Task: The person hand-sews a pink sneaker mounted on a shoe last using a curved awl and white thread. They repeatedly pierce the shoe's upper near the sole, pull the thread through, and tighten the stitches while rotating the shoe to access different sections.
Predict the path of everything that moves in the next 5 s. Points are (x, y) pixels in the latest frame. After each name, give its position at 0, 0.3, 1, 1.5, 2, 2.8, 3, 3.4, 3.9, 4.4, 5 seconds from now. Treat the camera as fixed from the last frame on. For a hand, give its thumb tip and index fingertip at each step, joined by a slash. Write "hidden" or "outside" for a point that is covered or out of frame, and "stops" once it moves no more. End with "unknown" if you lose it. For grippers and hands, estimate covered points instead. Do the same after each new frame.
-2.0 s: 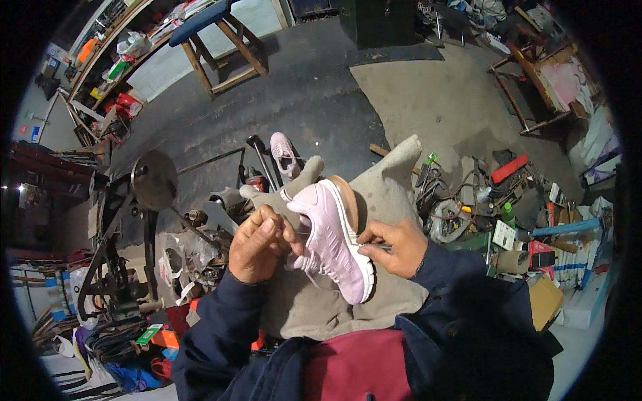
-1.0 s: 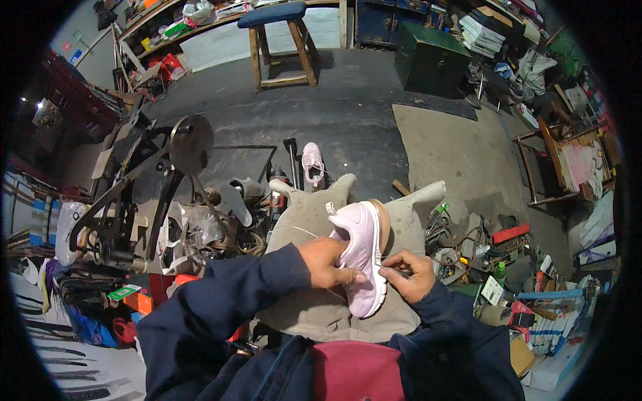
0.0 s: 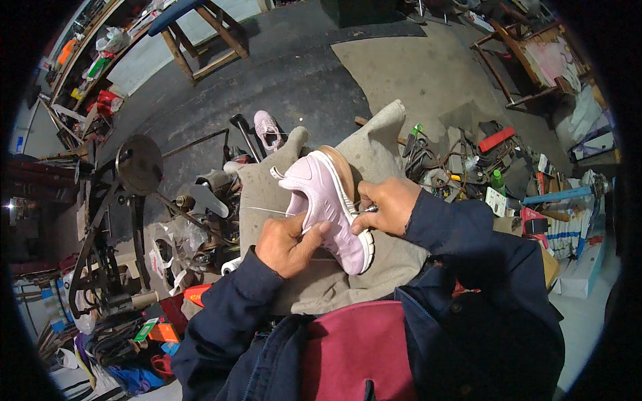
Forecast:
pink sneaker: (329, 209) (328, 207) (325, 207) (325, 206) (325, 205) (322, 207) (324, 196) (328, 197) (328, 200) (327, 203) (323, 208)
metal sewing awl: (369, 210) (376, 209) (382, 206) (400, 224) (376, 212) (372, 209) (367, 222) (371, 213) (474, 163) (392, 208) (374, 230)
white thread: (267, 211) (267, 212) (355, 210) (365, 224) (357, 205) (349, 210) (340, 217) (346, 204) (374, 189) (357, 210) (267, 210)
left hand: (324, 228)/(320, 229) (323, 225)/(317, 231) (331, 221)/(326, 215) (333, 216)/(333, 213) (319, 211)/(319, 213) (287, 226)/(292, 226) (330, 230)/(339, 211) (325, 227)/(332, 209) (324, 211)/(324, 202) (324, 208)/(320, 204) (203, 172)/(224, 163)
right hand: (355, 228)/(367, 202) (357, 228)/(387, 207) (386, 202)/(367, 199) (382, 225)/(392, 232) (361, 226)/(375, 220) (356, 222)/(368, 209) (365, 227)/(356, 213) (373, 218)/(364, 206) (473, 150)/(458, 149) (375, 215)/(380, 211) (361, 239)/(373, 234)

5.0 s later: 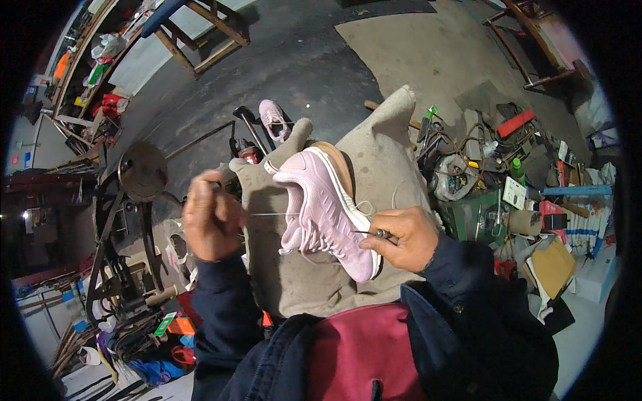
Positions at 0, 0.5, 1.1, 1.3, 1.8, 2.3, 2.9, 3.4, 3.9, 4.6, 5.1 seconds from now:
metal sewing awl: (379, 234) (372, 242) (371, 239) (373, 240) (413, 211) (425, 189) (378, 238) (381, 232) (395, 225) (374, 224) (367, 215)
white thread: (267, 215) (252, 228) (259, 210) (259, 210) (372, 216) (384, 195) (363, 192) stops
left hand: (195, 185)/(216, 172) (172, 207)/(179, 200) (176, 220)/(175, 217) (265, 212)/(266, 199) (340, 233)/(339, 213) (323, 230)/(327, 206) (329, 241)/(329, 200) (329, 243)/(333, 207) (333, 235)/(338, 207) (324, 233)/(329, 206) (323, 231)/(324, 205)
right hand: (365, 244)/(378, 238) (361, 246)/(373, 243) (361, 247)/(371, 239) (363, 248)/(372, 239) (390, 217)/(392, 223) (428, 199)/(417, 174) (387, 243)/(364, 222) (389, 232)/(362, 223) (381, 234)/(361, 227) (360, 236)/(349, 230) (354, 231)/(342, 226)

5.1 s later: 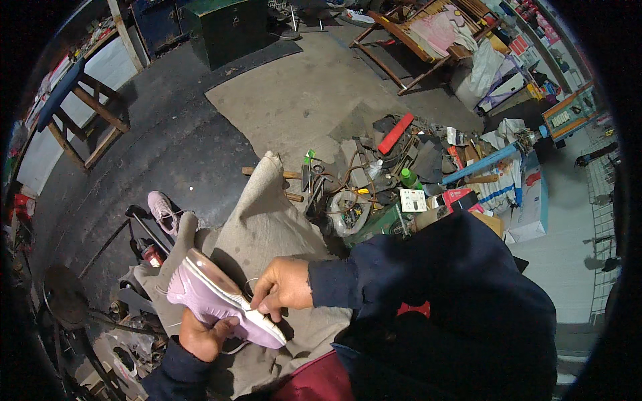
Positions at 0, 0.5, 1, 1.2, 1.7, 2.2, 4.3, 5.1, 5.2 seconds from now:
pink sneaker: (225, 300) (229, 299) (226, 304) (229, 304) (234, 302) (244, 292) (231, 310) (234, 307) (234, 307)
metal sewing awl: (269, 294) (283, 295) (282, 292) (285, 293) (289, 294) (291, 284) (277, 300) (287, 294) (288, 293)
white thread: (251, 283) (251, 283) (255, 280) (256, 278) (189, 321) (193, 322) (179, 336) stops
left hand: (236, 321)/(228, 297) (246, 324)/(242, 305) (204, 323)/(208, 318) (208, 333)/(208, 318) (195, 332)/(183, 315) (190, 328)/(186, 322) (245, 333)/(239, 334) stops
right hand: (262, 313)/(251, 311) (273, 308)/(268, 300) (274, 304)/(271, 295) (275, 307)/(272, 297) (278, 306)/(275, 296) (284, 295)/(283, 288) (272, 315)/(264, 295) (283, 321)/(290, 279) (284, 320)/(293, 279)

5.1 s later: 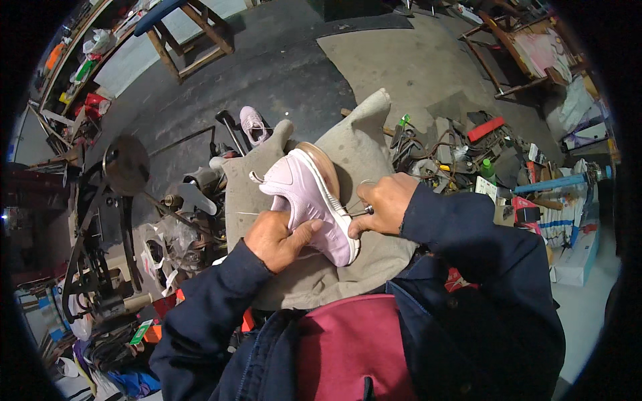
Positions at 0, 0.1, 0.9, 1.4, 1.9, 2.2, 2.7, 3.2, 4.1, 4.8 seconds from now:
metal sewing awl: (365, 211) (366, 211) (363, 211) (365, 216) (362, 216) (365, 217) (364, 219) (373, 229) (374, 245) (377, 232)
white thread: (248, 214) (248, 213) (243, 214) (364, 188) (362, 191) (364, 194) (364, 193) (367, 201) stops
right hand: (351, 235)/(371, 200) (352, 235)/(374, 201) (350, 234)/(375, 205) (359, 226)/(368, 213) (348, 238)/(370, 215) (350, 244)/(378, 218) (370, 225)/(362, 215) (379, 237)/(364, 223) (383, 239)/(373, 240) (374, 237)/(359, 225)

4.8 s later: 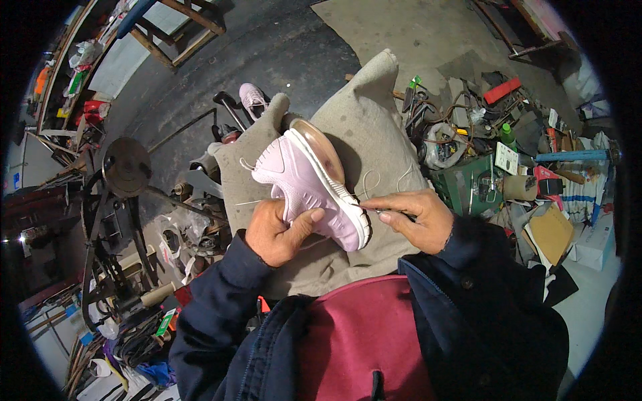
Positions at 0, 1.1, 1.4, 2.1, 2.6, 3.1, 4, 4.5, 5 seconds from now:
metal sewing awl: (387, 212) (388, 212) (387, 212) (367, 200) (369, 199) (373, 201) (383, 210) (379, 211) (387, 198)
white thread: (371, 181) (370, 183) (369, 182) (357, 179) (268, 214) (244, 192) (374, 177) stops
left hand: (320, 215)/(315, 221) (319, 214)/(314, 222) (319, 213)/(315, 222) (309, 206)/(309, 209) (238, 177)/(255, 211) (182, 195)/(179, 184) (323, 212)/(323, 190) (322, 214)/(324, 194) (323, 224)/(328, 199)
right hand: (385, 217)/(367, 205) (383, 217)/(366, 203) (379, 215)/(361, 201) (350, 225)/(364, 193) (351, 224)/(365, 193) (362, 214)/(370, 196) (392, 214)/(371, 199) (383, 216)/(359, 200) (369, 212)/(361, 208)

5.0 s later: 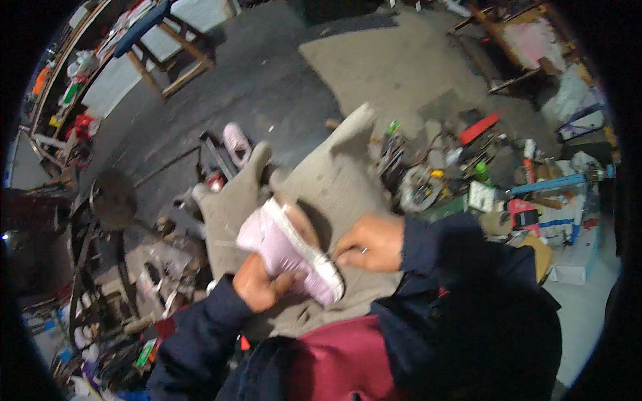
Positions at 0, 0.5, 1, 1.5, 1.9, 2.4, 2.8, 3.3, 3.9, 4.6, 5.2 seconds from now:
pink sneaker: (291, 251) (292, 248) (292, 249) (288, 251) (288, 251) (274, 205) (277, 211) stops
metal sewing awl: (359, 250) (332, 260) (336, 254) (337, 254) (335, 256) (322, 213) (312, 210) (326, 214) (334, 211) (337, 213) (339, 213)
white thread: (347, 232) (347, 232) (347, 232) (250, 257) (255, 261) hidden hidden hidden hidden (327, 215) (326, 214)
left hand: (300, 274)/(305, 251) (295, 269)/(300, 248) (293, 274)/(294, 254) (238, 262)/(238, 262) (235, 249)/(244, 250) (269, 230)/(261, 221) (284, 234)/(281, 228) (286, 240)/(284, 224) (285, 233)/(282, 231) stops
right hand: (342, 264)/(335, 259) (330, 268)/(325, 263) (324, 266)/(328, 259) (324, 266)/(326, 257) (325, 267)/(325, 256) (310, 228)/(313, 216) (320, 219)/(321, 207) (317, 236)/(319, 211) (320, 237)/(339, 200) (318, 240)/(348, 205) (320, 239)/(349, 205)

